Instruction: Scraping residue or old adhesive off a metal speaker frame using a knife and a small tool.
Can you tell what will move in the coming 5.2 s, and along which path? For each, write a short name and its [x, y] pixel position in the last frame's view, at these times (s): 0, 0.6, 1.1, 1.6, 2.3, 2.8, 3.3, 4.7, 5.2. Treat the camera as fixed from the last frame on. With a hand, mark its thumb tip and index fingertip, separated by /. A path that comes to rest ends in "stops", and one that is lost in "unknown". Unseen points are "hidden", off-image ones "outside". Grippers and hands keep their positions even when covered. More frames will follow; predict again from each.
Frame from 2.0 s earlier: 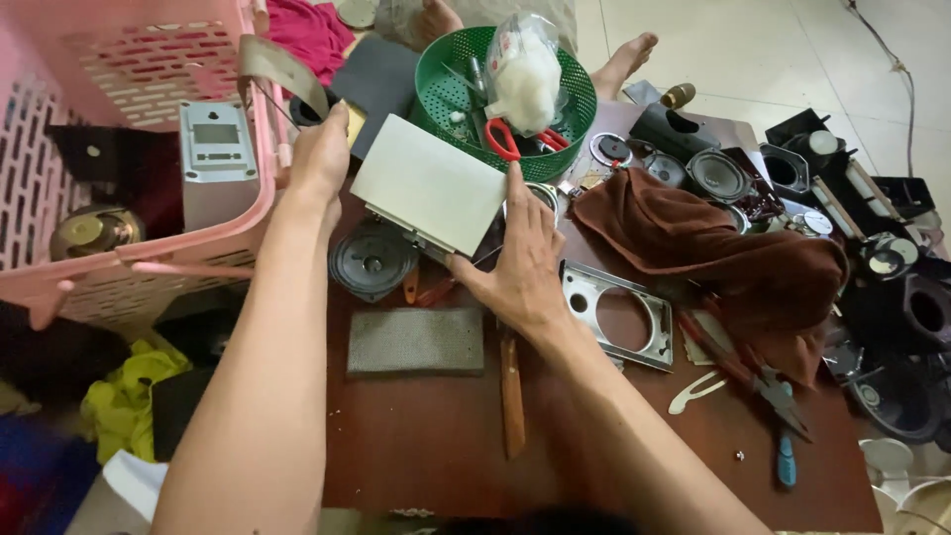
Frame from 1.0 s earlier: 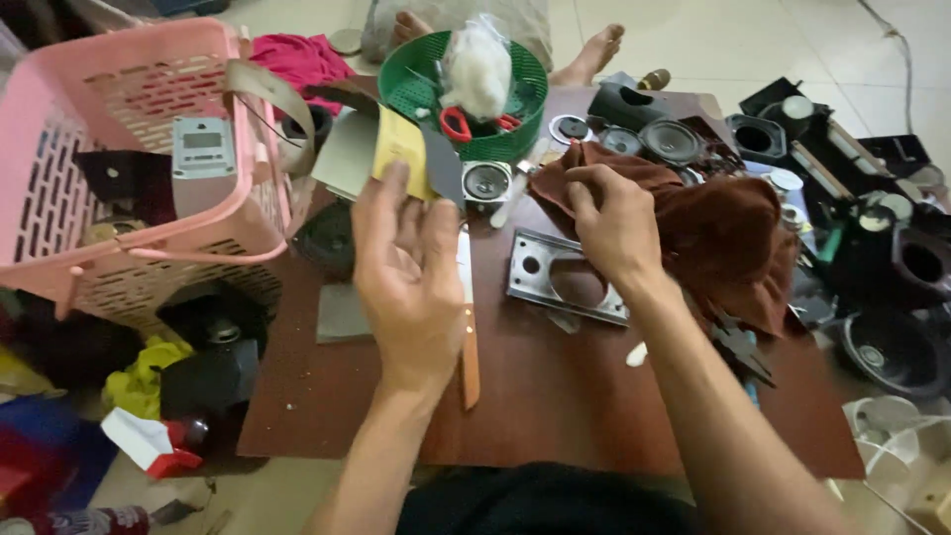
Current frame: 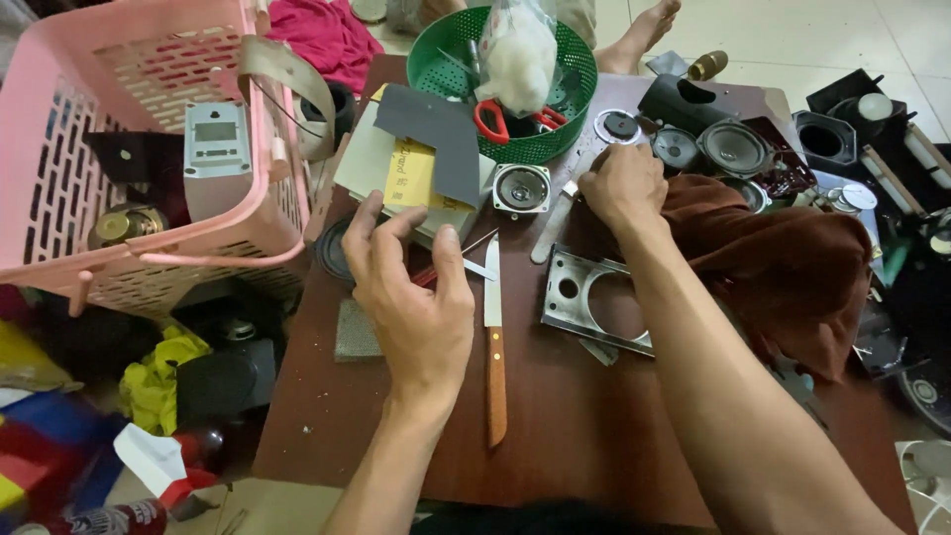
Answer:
silver speaker frame plate: [597, 302] [597, 302] [597, 302] [597, 302] [613, 289] [566, 355] stops
small sandpaper scrap: hidden hidden [623, 142] [583, 329] [529, 325] hidden hidden hidden hidden
left hand: [449, 234]/[426, 215] [456, 238]/[441, 229] [465, 250]/[435, 231] [564, 322]/[571, 328] [521, 341]/[523, 333] [537, 326]/[540, 319] [554, 343]/[561, 342] [547, 329]/[557, 325] [541, 329]/[551, 321]
right hand: [592, 183]/[602, 177] [593, 173]/[610, 178] [647, 140]/[656, 138] [593, 346]/[584, 348] [597, 330]/[603, 311] [536, 413]/[550, 379] [540, 418]/[593, 316] [537, 412]/[592, 310] [536, 411]/[594, 311]

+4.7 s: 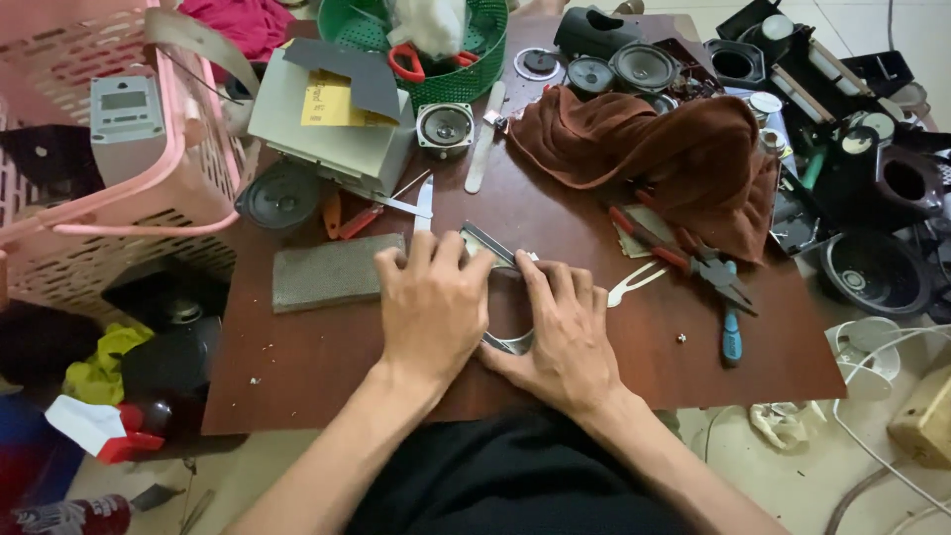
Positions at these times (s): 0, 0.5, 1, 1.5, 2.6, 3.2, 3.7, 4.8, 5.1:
silver speaker frame plate: [502, 291] [500, 291] [503, 288] [503, 290] [485, 301] [485, 301] [485, 301] [485, 301] [490, 294]
left hand: [477, 269]/[486, 266] [471, 270]/[481, 262] [477, 272]/[490, 265] [478, 277]/[489, 267] [411, 229]/[413, 223] [262, 269]/[255, 271] [244, 278]/[243, 279] [418, 260]/[421, 247] [459, 259]/[460, 245]
right hand: [477, 352]/[519, 249] [475, 350]/[521, 250] [479, 350]/[521, 251] [481, 352]/[518, 251] [549, 268]/[563, 241] [740, 270]/[802, 302] [746, 274]/[791, 305] [663, 249]/[717, 214] [467, 345]/[523, 258]

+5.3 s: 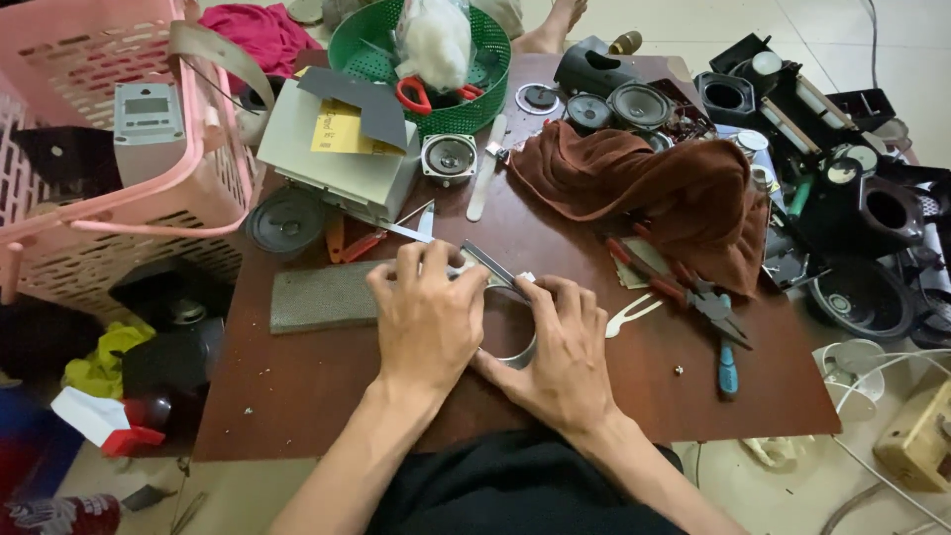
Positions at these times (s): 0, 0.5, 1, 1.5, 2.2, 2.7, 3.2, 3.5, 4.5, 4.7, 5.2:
left hand: [478, 280]/[482, 282] [471, 281]/[479, 281] [467, 278]/[477, 282] [470, 283]/[478, 281] [460, 274]/[466, 269] [465, 282]/[471, 281] [459, 274]/[463, 273] [463, 276]/[467, 275] [458, 287]/[466, 283] [469, 299]/[477, 296] [469, 301]/[478, 296]

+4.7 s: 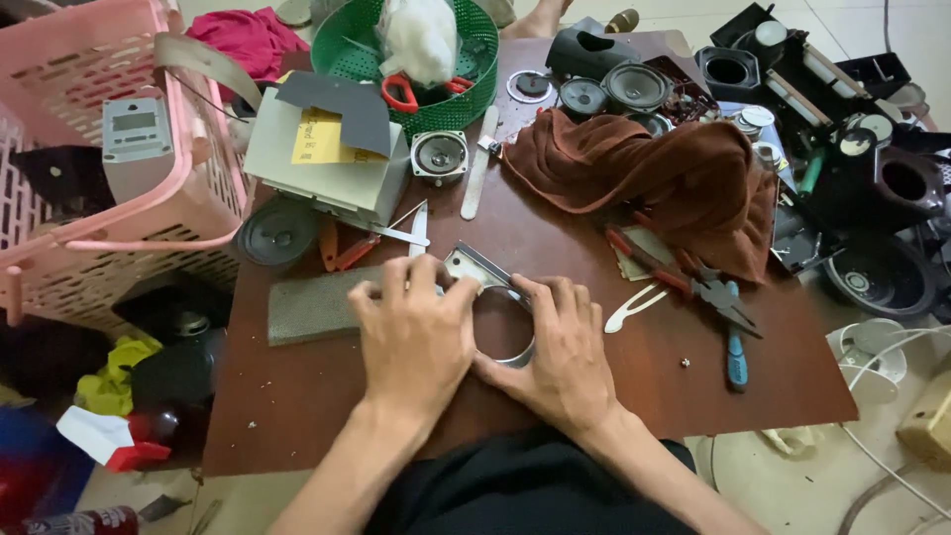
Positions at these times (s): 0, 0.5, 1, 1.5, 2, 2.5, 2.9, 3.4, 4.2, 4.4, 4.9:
silver speaker frame plate: [490, 309] [492, 309] [491, 307] [495, 309] [496, 308] [491, 310] [491, 311] [491, 310] [494, 311] [502, 304] [507, 330]
left hand: [464, 302]/[472, 298] [463, 304]/[473, 298] [462, 297]/[470, 295] [473, 288]/[479, 288] [479, 285]/[483, 290] [468, 300]/[472, 300] [477, 293]/[479, 291] [470, 296]/[478, 296] [479, 289]/[485, 290] [449, 286]/[453, 284] [424, 277]/[419, 252]
right hand: [469, 361]/[514, 278] [475, 362]/[513, 277] [470, 358]/[515, 277] [473, 359]/[515, 277] [473, 358]/[514, 277] [471, 362]/[514, 276] [470, 361]/[513, 277] [472, 363]/[511, 277] [472, 365]/[509, 278] [483, 355]/[528, 263] [532, 307]/[533, 292]

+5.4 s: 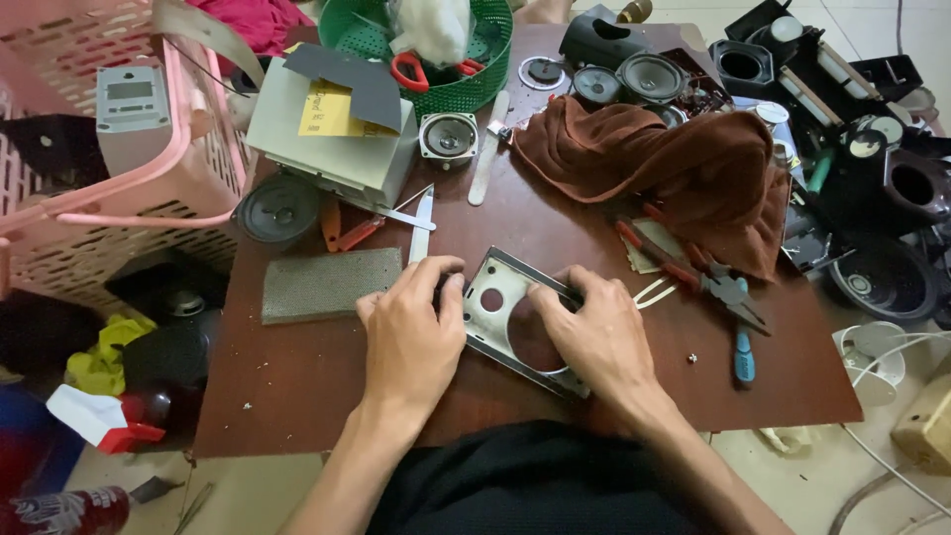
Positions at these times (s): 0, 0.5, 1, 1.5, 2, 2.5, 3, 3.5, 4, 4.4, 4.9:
silver speaker frame plate: [520, 322] [536, 319] [542, 276] [545, 270] [537, 267] [538, 266] [548, 270] [548, 270] [553, 270] [539, 250] [491, 258]
small sandpaper scrap: [458, 285] [459, 280] [460, 275] [459, 300] [459, 300] [465, 306] [466, 261] [455, 264] stops
small forked metal tool: [655, 293] [655, 293] [655, 293] [655, 293] [655, 293] [655, 293] [641, 313] [631, 329] [619, 340] [645, 290] [625, 257]
left hand: [460, 280]/[467, 265] [468, 279]/[480, 267] [458, 274]/[465, 260] [407, 257]/[405, 243] [416, 278]/[412, 264] [456, 308]/[453, 310] [471, 287]/[463, 251] [493, 300]/[491, 273] [511, 299]/[509, 270] [525, 295]/[540, 273] [448, 263]/[461, 257]
right hand: [535, 295]/[543, 298] [544, 287]/[554, 295] [547, 263]/[574, 235] [534, 273]/[572, 230] [510, 306]/[529, 256] [507, 312]/[532, 243] [541, 295]/[562, 248] [657, 347]/[662, 328] [631, 356]/[667, 356] [661, 317]/[664, 307] [593, 268]/[588, 258]

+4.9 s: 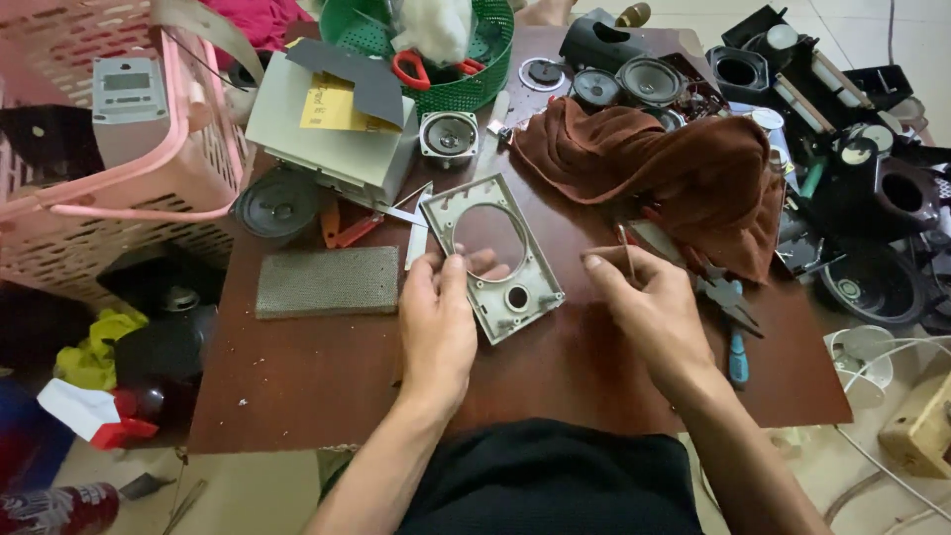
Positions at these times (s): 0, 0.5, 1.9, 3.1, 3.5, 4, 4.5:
silver speaker frame plate: [492, 256] [505, 264] [547, 280] [521, 297] [521, 297] [530, 302] [534, 302]
small forked metal tool: [627, 256] [597, 255] [630, 234] [531, 277] [516, 299] [544, 293] [544, 292]
left hand: [448, 261]/[460, 255] [453, 263]/[468, 257] [500, 279]/[529, 271] [535, 294]/[531, 278] [515, 275]/[521, 277] [529, 275]/[537, 281] [531, 276]/[540, 271]
right hand: [591, 268]/[586, 259] [564, 273]/[552, 271] [596, 236]/[573, 239] [547, 303]/[535, 278] [542, 310]/[581, 272] [555, 304]/[563, 289] [556, 301]/[565, 286]

